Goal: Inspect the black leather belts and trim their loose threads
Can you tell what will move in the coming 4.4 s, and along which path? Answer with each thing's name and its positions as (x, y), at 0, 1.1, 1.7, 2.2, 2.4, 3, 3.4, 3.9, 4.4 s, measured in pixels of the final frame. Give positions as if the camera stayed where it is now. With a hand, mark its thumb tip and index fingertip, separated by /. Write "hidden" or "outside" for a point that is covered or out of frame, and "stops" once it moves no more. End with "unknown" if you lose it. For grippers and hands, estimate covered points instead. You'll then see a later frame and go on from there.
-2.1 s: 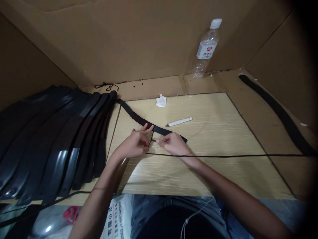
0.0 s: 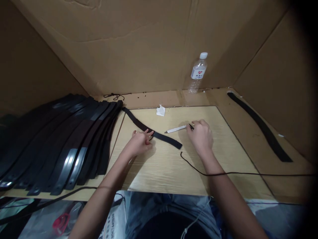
long dark cord: (238, 173) (238, 167) stops
left hand: (149, 145)/(146, 146) (149, 136)/(155, 131) (148, 137)/(156, 134) (153, 137)/(156, 133) (153, 137)/(156, 133) (152, 136)/(156, 132) (153, 133)/(147, 121) (155, 134)/(154, 123) (154, 134)/(154, 124)
right hand: (189, 126)/(192, 125) (151, 138)/(151, 139) (152, 135)/(152, 137) (155, 132)/(154, 134) (155, 133)/(154, 134) (156, 132)/(155, 133) stops

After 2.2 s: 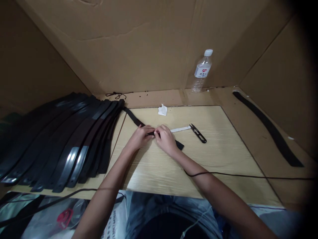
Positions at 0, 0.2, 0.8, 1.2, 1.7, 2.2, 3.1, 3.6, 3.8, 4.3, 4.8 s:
curved black belt with cord-wrapped middle: (152, 133) (152, 132) (152, 133) (152, 130) (151, 129) (150, 128) (144, 126) stops
white pointed pen-shaped tool: (179, 129) (179, 129) (179, 129) (179, 129) (179, 129) (179, 129) (180, 118) (188, 125) (189, 124) (172, 126) (164, 132)
left hand: (155, 137)/(158, 133) (154, 137)/(157, 132) (154, 136)/(157, 132) (154, 133)/(148, 120) (156, 134)/(156, 123) (155, 134)/(155, 124) (150, 131)/(150, 122) (150, 132)/(150, 123) (150, 131)/(150, 123) (151, 131)/(148, 119) (152, 132)/(149, 120)
right hand: (156, 132)/(156, 133) (156, 133)/(155, 133) (157, 132)/(156, 133) (159, 131)/(157, 132) (158, 129)/(158, 131) (158, 130)/(156, 131) (179, 122)/(179, 120) (179, 121)/(187, 131) (179, 121)/(186, 130) (171, 127)/(170, 124) (164, 135)/(161, 135)

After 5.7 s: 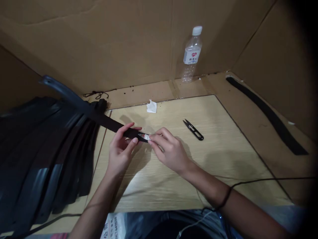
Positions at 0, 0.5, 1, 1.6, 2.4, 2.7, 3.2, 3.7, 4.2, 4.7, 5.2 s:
curved black belt with cord-wrapped middle: (124, 130) (121, 130) (120, 129) (111, 130) (122, 130) (122, 130) (123, 134) (127, 134) (121, 132) (117, 129) (118, 130)
white pointed pen-shaped tool: (151, 140) (151, 145) (148, 145) (152, 143) (155, 146) (154, 147) (153, 146) (154, 148) (147, 148) stops
left hand: (139, 140)/(134, 124) (140, 143)/(139, 129) (139, 142)/(140, 131) (131, 140)/(132, 125) (140, 153)/(143, 132) (140, 152)/(144, 131) (137, 149)/(140, 129) (140, 153)/(145, 133) (138, 149)/(139, 127) (135, 150)/(136, 127) (137, 149)/(137, 127)
right hand: (152, 142)/(149, 140) (151, 145)/(148, 144) (149, 145)/(146, 143) (152, 141)/(149, 138) (158, 146)/(153, 145) (155, 146)/(152, 146) (154, 145)/(150, 143) (155, 148)/(153, 149) (149, 148)/(147, 145) (147, 149)/(144, 144) (151, 151)/(142, 145)

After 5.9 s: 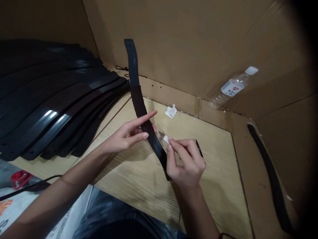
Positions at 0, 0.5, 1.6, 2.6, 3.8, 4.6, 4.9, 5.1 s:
curved black belt with cord-wrapped middle: (143, 118) (147, 119) stops
white pointed pen-shaped tool: (171, 145) (164, 148) (163, 149) (163, 150) (163, 150) (161, 147) stops
left hand: (149, 137)/(155, 112) (153, 144)/(163, 122) (153, 145)/(164, 123) (153, 145)/(163, 123) (154, 147)/(163, 124) (153, 144)/(161, 119) stops
right hand: (170, 147)/(168, 139) (165, 149)/(161, 142) (164, 150)/(160, 143) (164, 151)/(159, 144) (165, 152)/(158, 146) (162, 149)/(159, 140) (160, 149)/(156, 142) (160, 150)/(157, 141)

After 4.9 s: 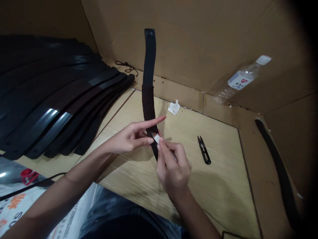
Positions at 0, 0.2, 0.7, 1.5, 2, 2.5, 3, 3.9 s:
curved black belt with cord-wrapped middle: (149, 115) (150, 116) (150, 118) (150, 117) (151, 117) (146, 115) (148, 123) (93, 69)
white pointed pen-shaped tool: (162, 145) (163, 145) (166, 146) (163, 147) (168, 144) (164, 146) (185, 136) (179, 136)
left hand: (156, 142)/(164, 117) (156, 143)/(164, 117) (156, 145)/(166, 120) (155, 144)/(165, 119) (156, 145)/(166, 117) (153, 139)/(153, 102) (149, 135)/(152, 99) (97, 98)/(105, 73)
right hand: (163, 147)/(159, 139) (163, 148)/(160, 139) (167, 148)/(163, 140) (164, 148)/(160, 142) (168, 146)/(164, 139) (166, 147)/(161, 140) (184, 135)/(180, 128) (181, 134)/(175, 131)

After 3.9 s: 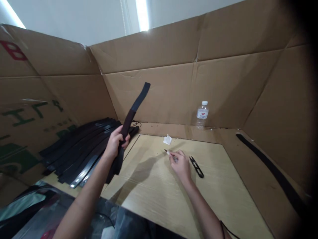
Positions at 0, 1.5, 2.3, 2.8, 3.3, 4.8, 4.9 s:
curved black belt with cord-wrapped middle: (125, 131) (66, 138) hidden hidden hidden hidden hidden
white pointed pen-shaped tool: (172, 157) (171, 158) (171, 158) (171, 158) (171, 158) (210, 159) (210, 159)
left hand: (125, 139)/(128, 131) (77, 132)/(80, 132) (74, 124)/(75, 127) (74, 126)/(73, 127) (124, 165)/(123, 164) (151, 164)/(151, 170) (151, 164)/(152, 170)
right hand: (171, 155)/(169, 154) (167, 156)/(167, 157) (168, 157)/(168, 156) (168, 157)/(167, 157) (168, 157)/(167, 157) (253, 164)/(266, 166) (271, 171)/(287, 175)

